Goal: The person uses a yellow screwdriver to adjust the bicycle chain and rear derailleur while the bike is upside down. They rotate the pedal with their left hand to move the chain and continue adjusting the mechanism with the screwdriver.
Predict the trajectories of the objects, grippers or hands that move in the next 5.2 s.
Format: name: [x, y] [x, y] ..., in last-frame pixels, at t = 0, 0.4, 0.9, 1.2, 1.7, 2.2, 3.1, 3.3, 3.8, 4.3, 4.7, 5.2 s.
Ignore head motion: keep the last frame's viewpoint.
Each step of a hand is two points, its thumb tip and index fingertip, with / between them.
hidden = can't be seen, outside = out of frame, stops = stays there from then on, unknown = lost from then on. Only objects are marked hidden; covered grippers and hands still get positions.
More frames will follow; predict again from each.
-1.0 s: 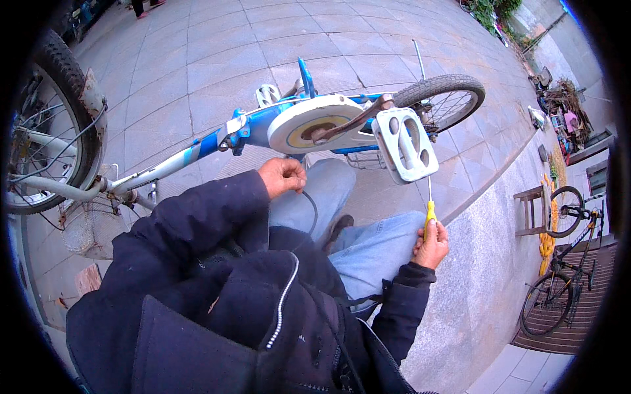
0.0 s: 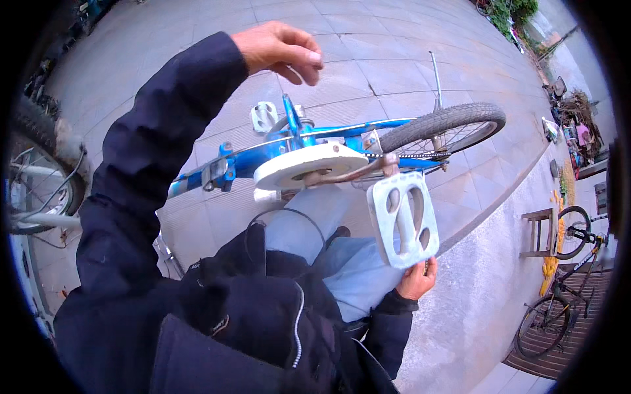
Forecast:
yellow-handled screwdriver: [426, 266] [436, 219] [478, 238] [473, 251] [478, 227] [476, 239] [467, 238] [468, 239] [467, 235] [470, 189] [451, 160] [447, 160]
left hand: [320, 60]/[316, 67] [369, 102]/[370, 99] [373, 124]/[372, 120] [374, 130]/[375, 130] [376, 123]/[389, 123] [368, 144]/[380, 148] [367, 151]/[378, 145] [368, 152]/[379, 147] [366, 150]/[374, 144] [366, 146]/[380, 134] [361, 150]/[392, 118] [356, 152]/[376, 126]
right hand: [422, 255]/[426, 250] [438, 270]/[443, 264] [481, 264]/[488, 255] [481, 261]/[486, 253] [500, 251]/[503, 242] [501, 262]/[500, 250] [490, 259]/[485, 247] [490, 259]/[485, 247] [490, 255]/[483, 241] [501, 201]/[490, 195] [492, 156]/[479, 160] [487, 156]/[472, 159]

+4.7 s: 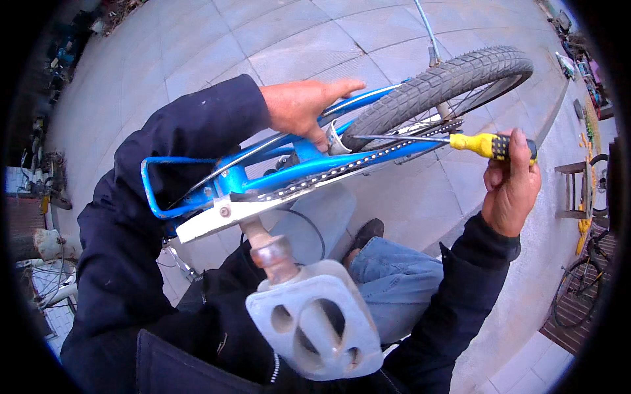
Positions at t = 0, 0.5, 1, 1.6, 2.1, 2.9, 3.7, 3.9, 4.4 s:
yellow-handled screwdriver: [459, 142] [453, 141] [446, 139] [442, 145] [440, 143] [442, 140] [440, 142] [439, 137] [446, 136]
left hand: [327, 148]/[363, 89] [319, 153]/[346, 105] [318, 155]/[347, 103] [316, 152]/[347, 104] [316, 152]/[347, 107] [317, 153]/[348, 102] [316, 152]/[349, 105] [317, 155]/[348, 104] [322, 145]/[355, 104]
right hand: [522, 132]/[503, 137] [515, 129]/[492, 132] [504, 126]/[481, 131] [505, 131]/[482, 134] [497, 126]/[481, 133] [496, 125]/[484, 129] [494, 125]/[482, 132] [494, 122]/[480, 126] [489, 124]/[484, 124]

